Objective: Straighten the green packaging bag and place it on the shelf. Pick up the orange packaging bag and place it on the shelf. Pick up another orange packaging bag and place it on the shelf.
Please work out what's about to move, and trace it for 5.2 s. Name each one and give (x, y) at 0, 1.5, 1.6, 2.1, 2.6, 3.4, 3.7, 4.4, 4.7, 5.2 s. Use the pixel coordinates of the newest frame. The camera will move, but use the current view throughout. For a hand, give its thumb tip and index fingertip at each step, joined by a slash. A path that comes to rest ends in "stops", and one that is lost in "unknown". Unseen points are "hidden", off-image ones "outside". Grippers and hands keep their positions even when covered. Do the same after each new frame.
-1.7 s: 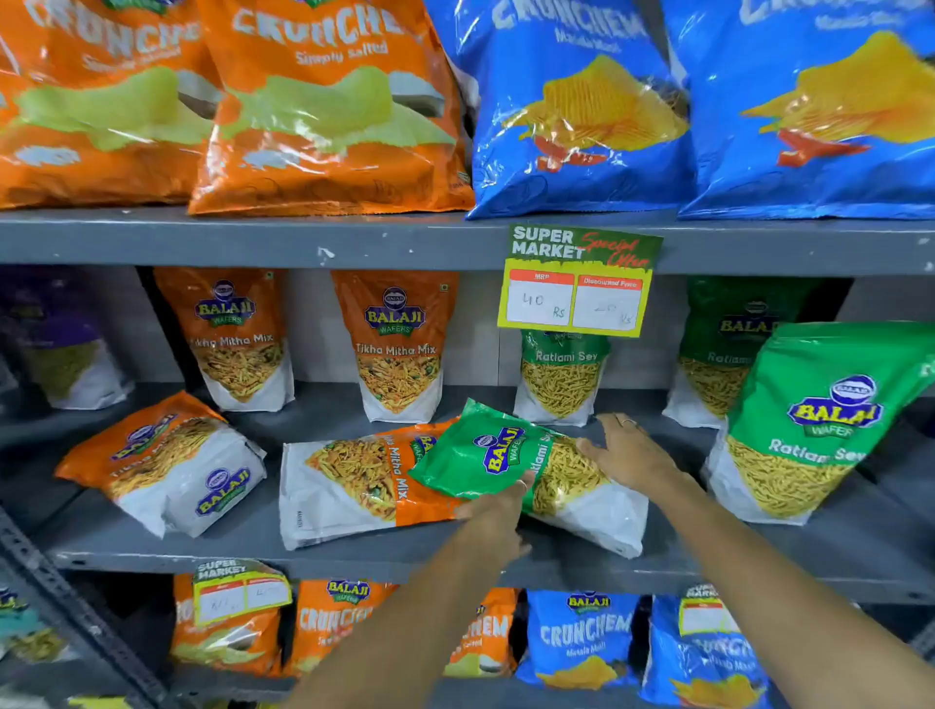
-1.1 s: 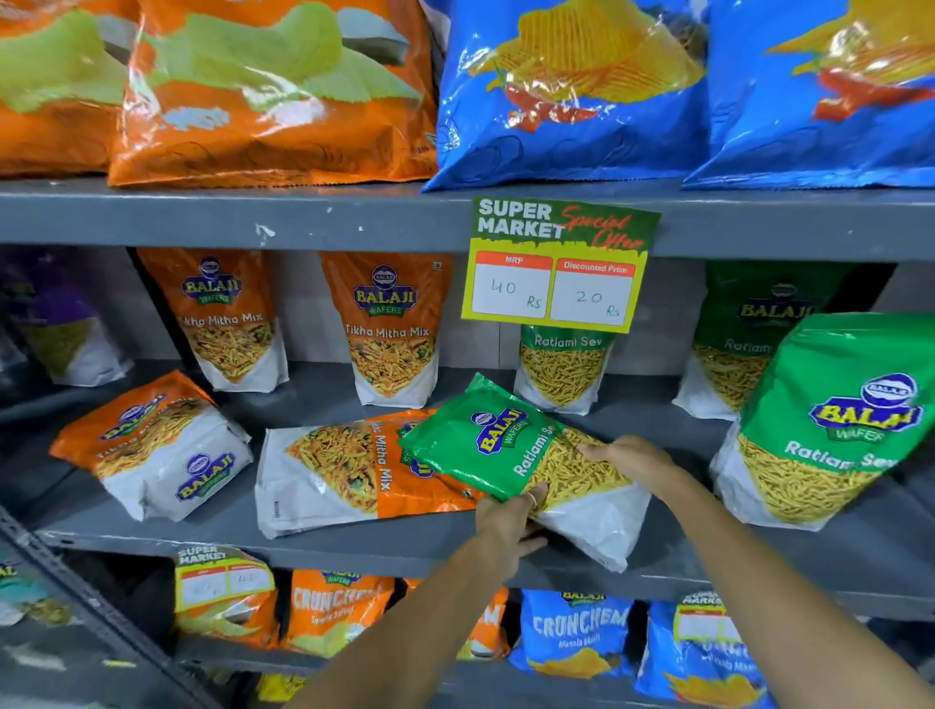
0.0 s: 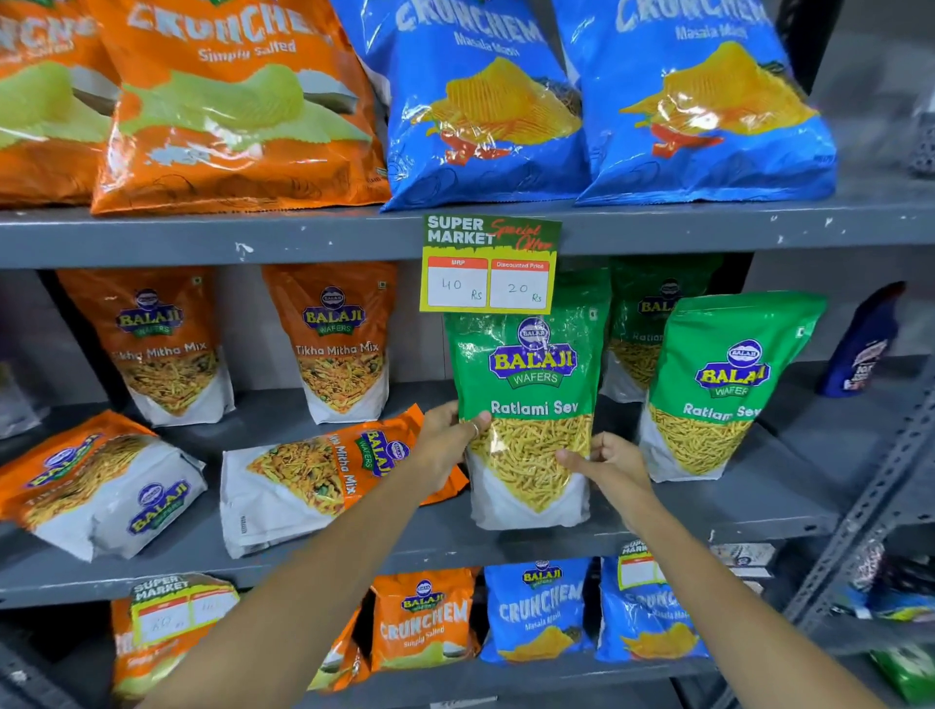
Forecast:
orange Balaji Tikha Mitha Mix bag: (333, 477) (330, 476) (326, 478) (316, 502) (329, 456) (348, 412) (330, 412) (332, 404) stops
orange Balaji Tikha Mitha Mix bag: (99, 485) (99, 485) (99, 485) (99, 485) (99, 485) (99, 485) (99, 485) (99, 485) (101, 482) (120, 484)
left hand: (487, 419)/(489, 409) (298, 447)/(293, 434) (299, 458)/(298, 449) (297, 524)/(284, 523) (318, 537)/(313, 517) (331, 477)/(312, 455) (311, 479)/(290, 454) (43, 504)/(26, 502) (51, 505)/(51, 523) (88, 517)/(83, 525)
right hand: (555, 458)/(581, 462) (370, 482)/(423, 500) (357, 483)/(404, 506) (340, 519)/(365, 515) (377, 492)/(394, 451) (373, 445)/(393, 419) (371, 437)/(400, 400) (173, 447)/(171, 419) (157, 448)/(178, 434) (151, 457)/(177, 470)

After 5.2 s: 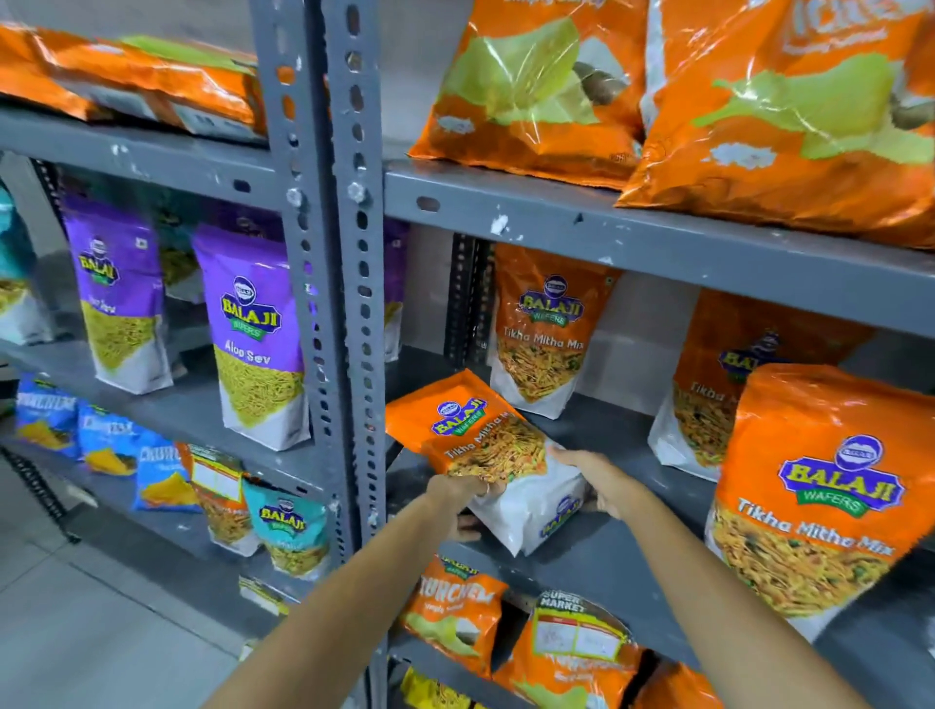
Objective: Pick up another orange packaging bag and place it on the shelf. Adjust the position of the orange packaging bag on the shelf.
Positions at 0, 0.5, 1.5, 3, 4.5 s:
orange Balaji Tikha Mitha Mix bag: (491, 458) (525, 474) (574, 448) (726, 448) (726, 448)
left hand: (500, 494)/(477, 493) (496, 546)/(476, 498) (497, 506)/(487, 444) (674, 557)/(661, 565) (728, 587)/(714, 575)
right hand: (546, 453)/(549, 469) (565, 543)/(557, 508) (548, 540)/(571, 487) (860, 630)/(862, 628) (923, 666)/outside

